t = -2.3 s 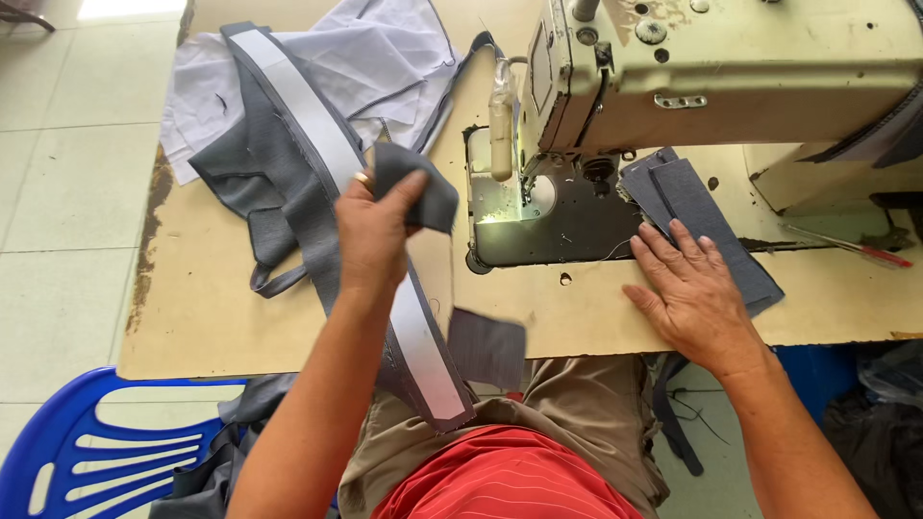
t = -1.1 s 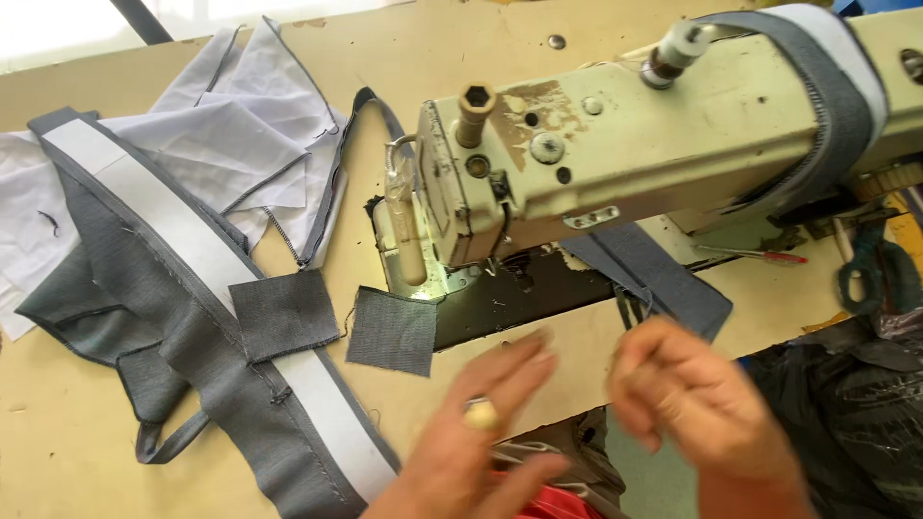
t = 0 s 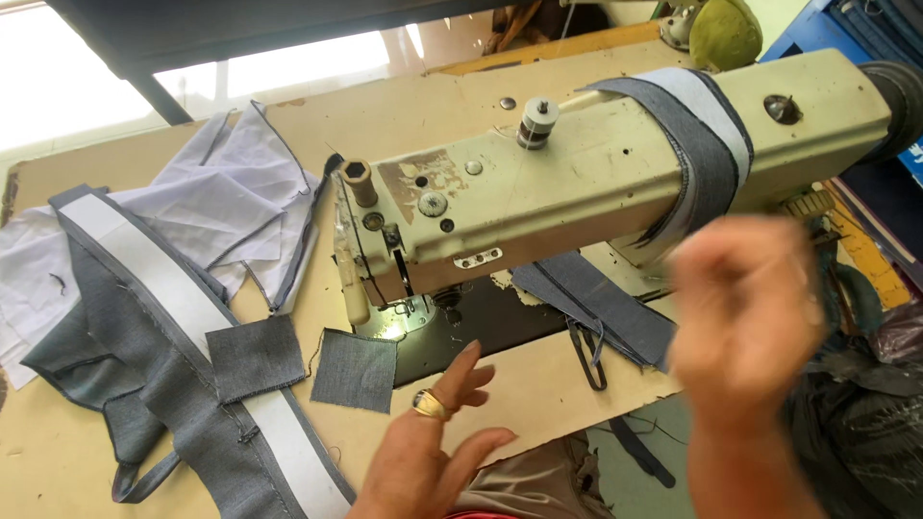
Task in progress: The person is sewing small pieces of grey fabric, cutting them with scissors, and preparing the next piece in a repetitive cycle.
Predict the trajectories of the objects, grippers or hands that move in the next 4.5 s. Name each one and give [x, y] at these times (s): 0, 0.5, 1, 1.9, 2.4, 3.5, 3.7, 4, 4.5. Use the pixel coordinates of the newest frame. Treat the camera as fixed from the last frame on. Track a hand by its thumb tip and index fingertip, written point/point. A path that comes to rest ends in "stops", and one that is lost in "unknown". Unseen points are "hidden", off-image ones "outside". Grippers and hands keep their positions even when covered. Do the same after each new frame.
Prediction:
grey fabric square: [355, 371] [355, 371] [360, 370] [406, 402] [414, 406] [420, 425] [419, 422] [417, 404] [402, 386]
left hand: [505, 445]/[476, 357] [314, 404]/[310, 383] [323, 358]/[318, 328] [373, 409]/[378, 392] [370, 411]/[373, 396] [355, 407]/[370, 412] [357, 424]/[371, 416] [379, 394]/[378, 365] [400, 360]/[390, 339]
right hand: [680, 261]/[667, 276] [660, 128]/[665, 139] [605, 475]/[608, 406] [435, 422]/[429, 390] [444, 424]/[440, 399] [468, 426]/[450, 417] [470, 441]/[450, 419] [452, 429]/[450, 405] [415, 430]/[411, 415]

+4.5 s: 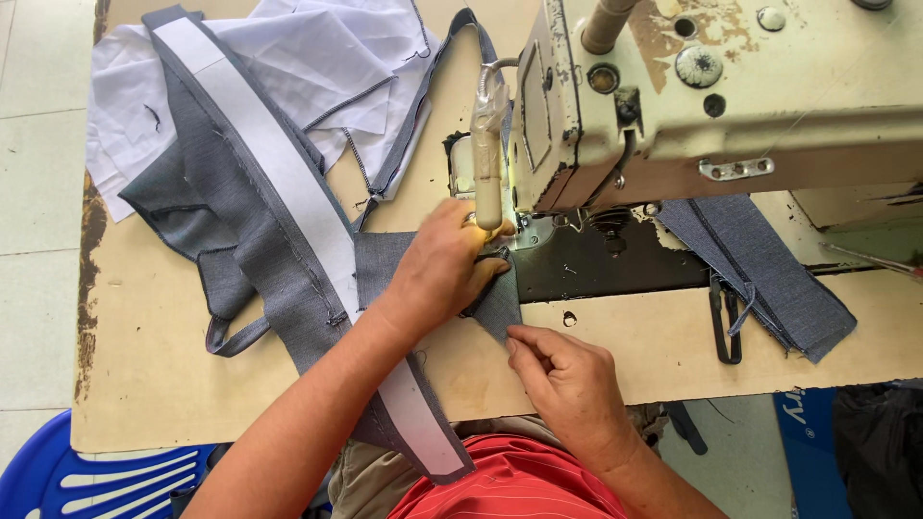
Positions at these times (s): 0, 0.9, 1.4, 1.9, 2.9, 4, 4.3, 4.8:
grey fabric square: [499, 303] [503, 284] [519, 300] [523, 309] [517, 284] [520, 294] stops
black thread snips: [724, 320] [724, 311] [694, 275] [664, 238] [699, 250] stops
left hand: [504, 276]/[498, 250] [507, 361]/[527, 312] [517, 367]/[535, 322] [514, 371]/[534, 318] [520, 307]/[522, 290] [522, 316]/[527, 280] stops
right hand: [514, 353]/[509, 337] [681, 319]/[729, 301] [548, 313]/[544, 273] [640, 244]/[659, 234] [566, 269]/[533, 267] [573, 264]/[530, 250] [571, 260]/[530, 248] [574, 286]/[548, 281]

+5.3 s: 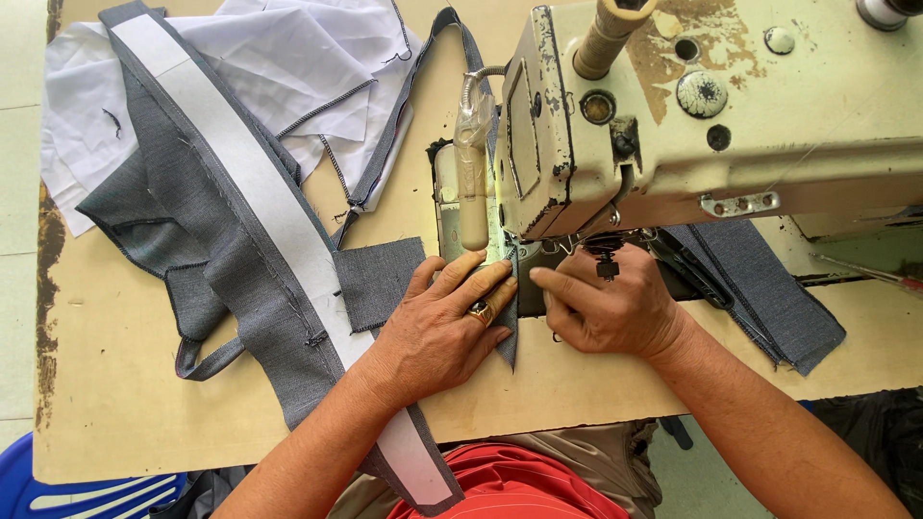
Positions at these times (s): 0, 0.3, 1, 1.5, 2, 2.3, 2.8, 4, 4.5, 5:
left hand: [509, 336]/[516, 289] [510, 334]/[517, 289] [509, 320]/[511, 272] [508, 315]/[511, 267] [510, 313]/[511, 268] [510, 314]/[510, 267] [512, 315]/[510, 268] [512, 314]/[513, 268] [512, 314]/[516, 271] [517, 321]/[516, 273]
right hand: [556, 296]/[541, 288] [553, 285]/[521, 271] [538, 270]/[531, 271] [530, 268]/[542, 284] [535, 267]/[554, 290] [533, 271]/[542, 282] [538, 268]/[548, 284] [532, 269]/[549, 282] [653, 308]/[644, 296] [562, 266]/[552, 264]

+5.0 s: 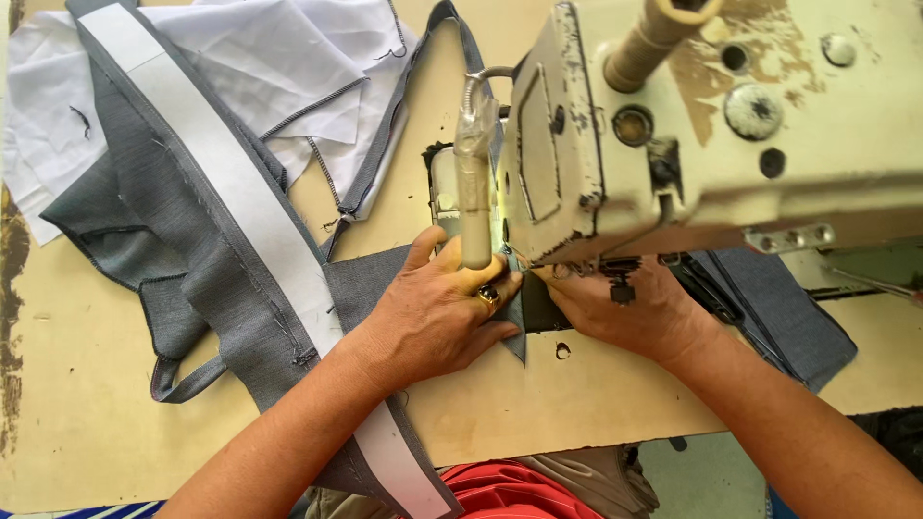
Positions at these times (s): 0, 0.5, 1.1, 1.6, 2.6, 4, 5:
grey fabric square: [513, 311] [514, 305] [514, 305] [517, 304] [511, 290] [511, 282] [507, 265]
left hand: [517, 335]/[516, 284] [521, 331]/[519, 282] [521, 328]/[520, 278] [523, 328]/[522, 277] [523, 321]/[510, 312] [520, 300]/[511, 296] [525, 325]/[509, 304]
right hand: [565, 278]/[554, 275] [554, 282]/[533, 250] [544, 266]/[524, 219] [557, 279]/[540, 253] [559, 287]/[534, 287] [574, 247]/[570, 246] [551, 293]/[524, 289]

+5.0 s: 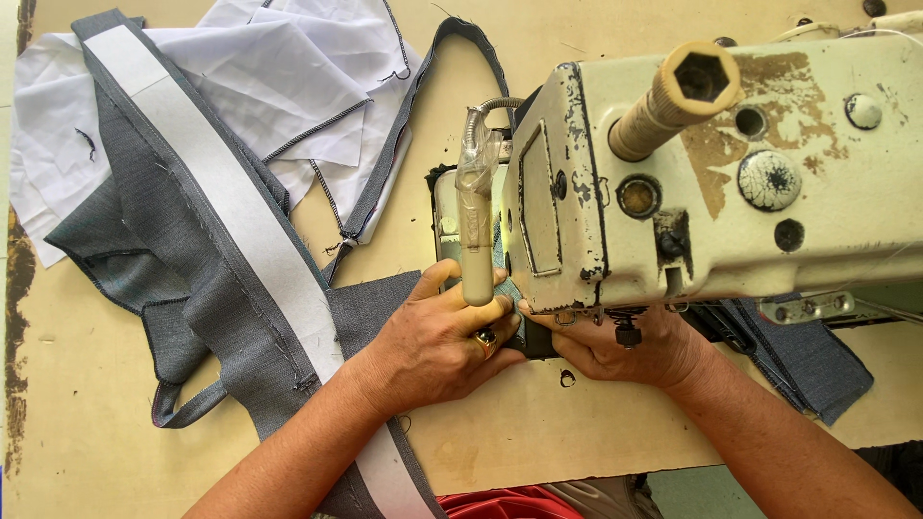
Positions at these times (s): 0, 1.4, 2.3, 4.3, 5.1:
grey fabric square: [509, 293] [505, 280] [503, 269] [451, 219] hidden
left hand: [528, 354]/[511, 332] [521, 344]/[513, 309] [518, 337]/[505, 294] [523, 348]/[490, 293] [421, 210]/[434, 226]
right hand: [554, 323]/[526, 319] [559, 332]/[533, 330] [569, 311]/[548, 316] unknown

